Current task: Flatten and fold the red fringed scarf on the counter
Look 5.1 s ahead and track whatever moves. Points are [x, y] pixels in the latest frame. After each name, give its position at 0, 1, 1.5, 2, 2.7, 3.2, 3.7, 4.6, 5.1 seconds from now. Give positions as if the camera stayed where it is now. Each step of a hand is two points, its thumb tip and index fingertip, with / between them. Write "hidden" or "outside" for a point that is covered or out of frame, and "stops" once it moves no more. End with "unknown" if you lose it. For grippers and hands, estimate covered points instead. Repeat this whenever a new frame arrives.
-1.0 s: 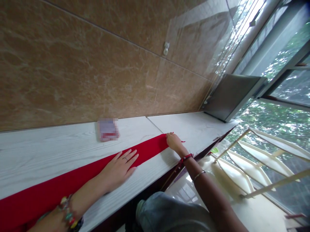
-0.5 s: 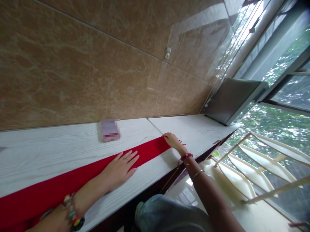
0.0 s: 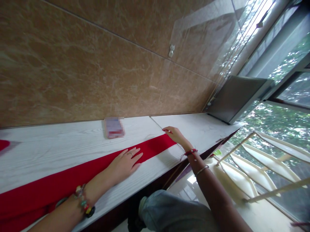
red fringed scarf: [77, 175] outside outside outside [44, 195] [45, 196] [39, 198] [34, 200] outside
left hand: [139, 164]/[143, 155] outside unknown
right hand: [167, 131]/[162, 131] outside outside/[6, 215] [85, 191]/[68, 178] [102, 175]/[92, 173] [115, 169]/[101, 171] [118, 162]/[106, 162] [123, 175]/[111, 168] [112, 173]/[106, 159]

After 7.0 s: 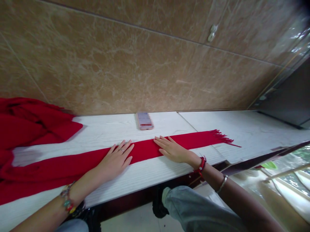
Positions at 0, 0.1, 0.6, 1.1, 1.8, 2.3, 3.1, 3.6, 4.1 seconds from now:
red fringed scarf: [85, 162] [85, 162] [87, 162] [87, 163] [117, 153] [107, 155] [87, 158] [103, 157] [94, 162]
left hand: [130, 157]/[134, 146] [131, 157]/[134, 146] [134, 159]/[136, 148] [133, 159]/[135, 147] [165, 155]/[164, 144] unknown
right hand: [158, 151]/[152, 141] [154, 153]/[148, 143] [145, 157]/[141, 144] [175, 145]/[169, 137] [188, 139]/[183, 132] [198, 131]/[195, 125] [180, 138]/[175, 131] [154, 147]/[149, 134] [127, 163]/[118, 153]

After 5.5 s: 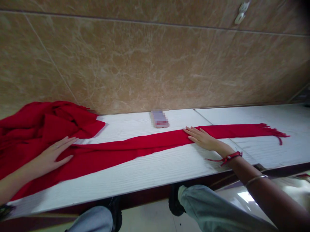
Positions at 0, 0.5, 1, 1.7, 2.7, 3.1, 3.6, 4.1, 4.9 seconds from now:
red fringed scarf: [126, 150] [127, 148] [123, 150] [113, 153] [101, 156] [103, 154] [128, 150] [124, 151] [112, 154]
right hand: [190, 138]/[184, 131] [188, 135]/[183, 126] [172, 137]/[164, 135] [178, 141]/[167, 139] [159, 158]/[151, 148] [167, 144]/[162, 136] [155, 148]/[150, 138] [146, 152]/[142, 141] [161, 149]/[155, 140]

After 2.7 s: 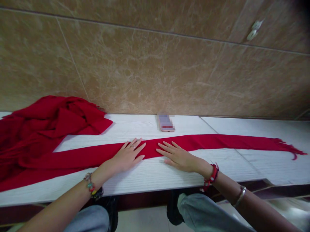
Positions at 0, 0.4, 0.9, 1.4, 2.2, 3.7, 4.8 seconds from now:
red fringed scarf: [109, 153] [110, 151] [134, 149] [130, 151] [118, 152] [129, 147] [136, 146]
left hand: [144, 157]/[146, 145] [138, 154]/[140, 143] [125, 152]/[130, 143] [117, 154]/[121, 143] [83, 157]/[90, 147] [112, 157]/[121, 148] [130, 155]/[133, 142]
right hand: [165, 161]/[157, 150] [173, 149]/[168, 139] [161, 151]/[156, 140] [152, 153]/[148, 142] [166, 153]/[161, 143] [180, 153]/[176, 142] [181, 150]/[175, 146]

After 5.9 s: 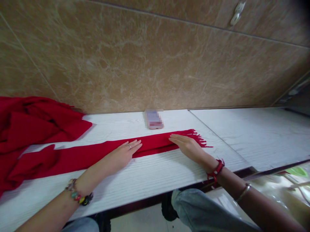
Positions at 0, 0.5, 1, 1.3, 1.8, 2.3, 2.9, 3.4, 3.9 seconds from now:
red fringed scarf: [107, 150] [106, 149] [105, 150] [106, 151] [101, 153] [81, 158] [67, 162] [72, 161] [66, 162]
left hand: [130, 153]/[142, 146] [129, 155]/[145, 153] [138, 156]/[146, 155] [146, 160]/[151, 149] [140, 152]/[144, 142] [133, 158]/[132, 143] [117, 159]/[115, 145] [126, 161]/[124, 146] [114, 164]/[112, 148]
right hand: [178, 142]/[168, 140] [183, 147]/[170, 146] [174, 151]/[165, 141] [172, 152]/[165, 141] [165, 145]/[162, 133] [155, 152]/[151, 140] [138, 160]/[134, 146] [132, 158]/[131, 143] [155, 152]/[157, 136]

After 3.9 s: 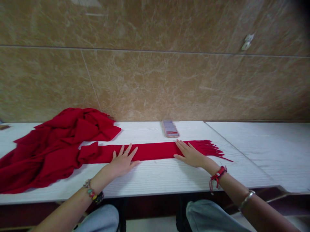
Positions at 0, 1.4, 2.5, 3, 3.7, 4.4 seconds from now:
red fringed scarf: [108, 154] [119, 153] [118, 152] [119, 153] [123, 149] [128, 149]
left hand: [140, 161]/[137, 149] [151, 160]/[142, 150] [157, 147]/[159, 144] [158, 144]/[158, 144] [168, 143]/[169, 139] [162, 155]/[164, 149]
right hand: [173, 156]/[174, 143] [183, 159]/[180, 146] [172, 154]/[168, 153] [175, 152]/[175, 153] [183, 149]/[184, 152] [174, 152]/[171, 145]

